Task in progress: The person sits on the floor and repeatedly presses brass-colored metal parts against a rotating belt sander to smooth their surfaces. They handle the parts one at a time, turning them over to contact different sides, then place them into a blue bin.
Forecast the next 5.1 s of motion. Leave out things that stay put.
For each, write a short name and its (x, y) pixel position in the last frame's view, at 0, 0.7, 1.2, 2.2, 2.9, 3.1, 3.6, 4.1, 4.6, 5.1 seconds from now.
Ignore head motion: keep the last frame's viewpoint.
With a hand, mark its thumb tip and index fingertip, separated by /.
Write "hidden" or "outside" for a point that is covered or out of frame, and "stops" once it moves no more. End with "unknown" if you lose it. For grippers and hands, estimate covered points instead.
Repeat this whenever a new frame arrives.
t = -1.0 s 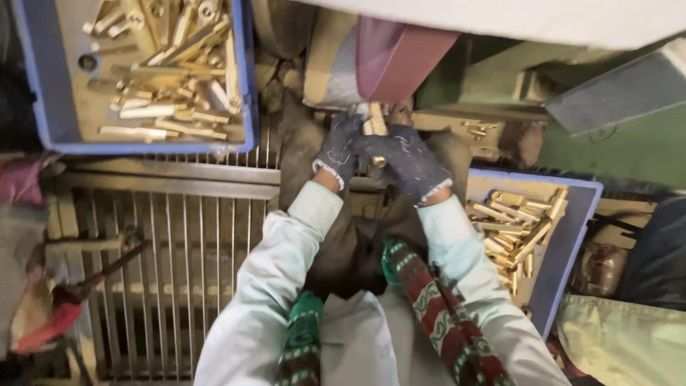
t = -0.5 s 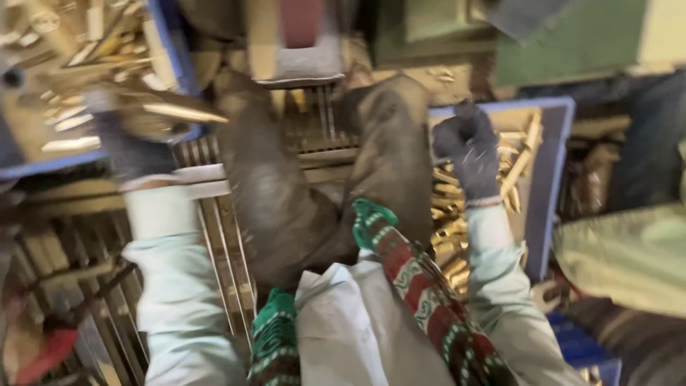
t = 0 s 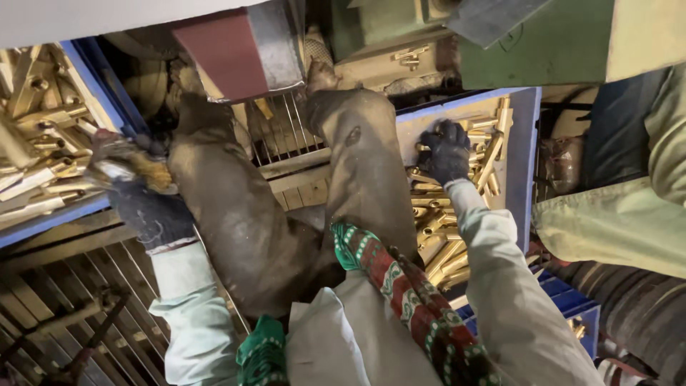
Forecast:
brass handle-shaped part with eye: hidden (383, 167) (298, 162) (271, 80) (232, 79) (237, 73) (227, 81) (260, 88) (256, 78) (253, 77)
left hand: (115, 172)/(102, 141) (259, 154)/(264, 132) (264, 188)/(248, 142) (235, 96)/(238, 89) (189, 49)/(189, 36) (208, 46)/(207, 50) (185, 75)/(176, 47) (217, 120)/(217, 95) (224, 84)/(228, 93) (217, 96)/(214, 77)
right hand: (423, 152)/(424, 139) (401, 139)/(366, 141) (337, 180)/(332, 133) (305, 86)/(309, 59) (247, 114)/(253, 106) (241, 103)/(242, 96) (256, 122)/(259, 95) (295, 92)/(299, 64) (278, 63)/(280, 44) (285, 73)/(291, 42)

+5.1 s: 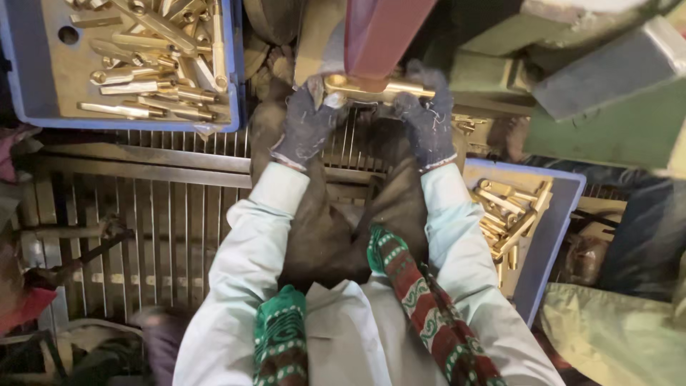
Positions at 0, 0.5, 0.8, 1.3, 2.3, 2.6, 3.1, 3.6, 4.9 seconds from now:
brass handle-shaped part with eye: (375, 88) (415, 119) (404, 109) (398, 101) (379, 95) (384, 180) (363, 131) (367, 122) (362, 133)
left hand: (343, 91)/(344, 76) (379, 119)/(386, 96) (372, 101)/(370, 95) (360, 102)/(354, 105) (341, 98)/(343, 83) (362, 189)/(377, 151) (362, 102)/(361, 97) (349, 113)/(352, 98) (353, 116)/(358, 115)
right hand: (402, 95)/(414, 74) (440, 129)/(449, 107) (428, 113)/(437, 97) (422, 104)/(437, 85) (399, 110)/(413, 87) (383, 202)/(405, 169) (349, 171)/(346, 138) (365, 120)/(357, 121) (353, 157)/(343, 156)

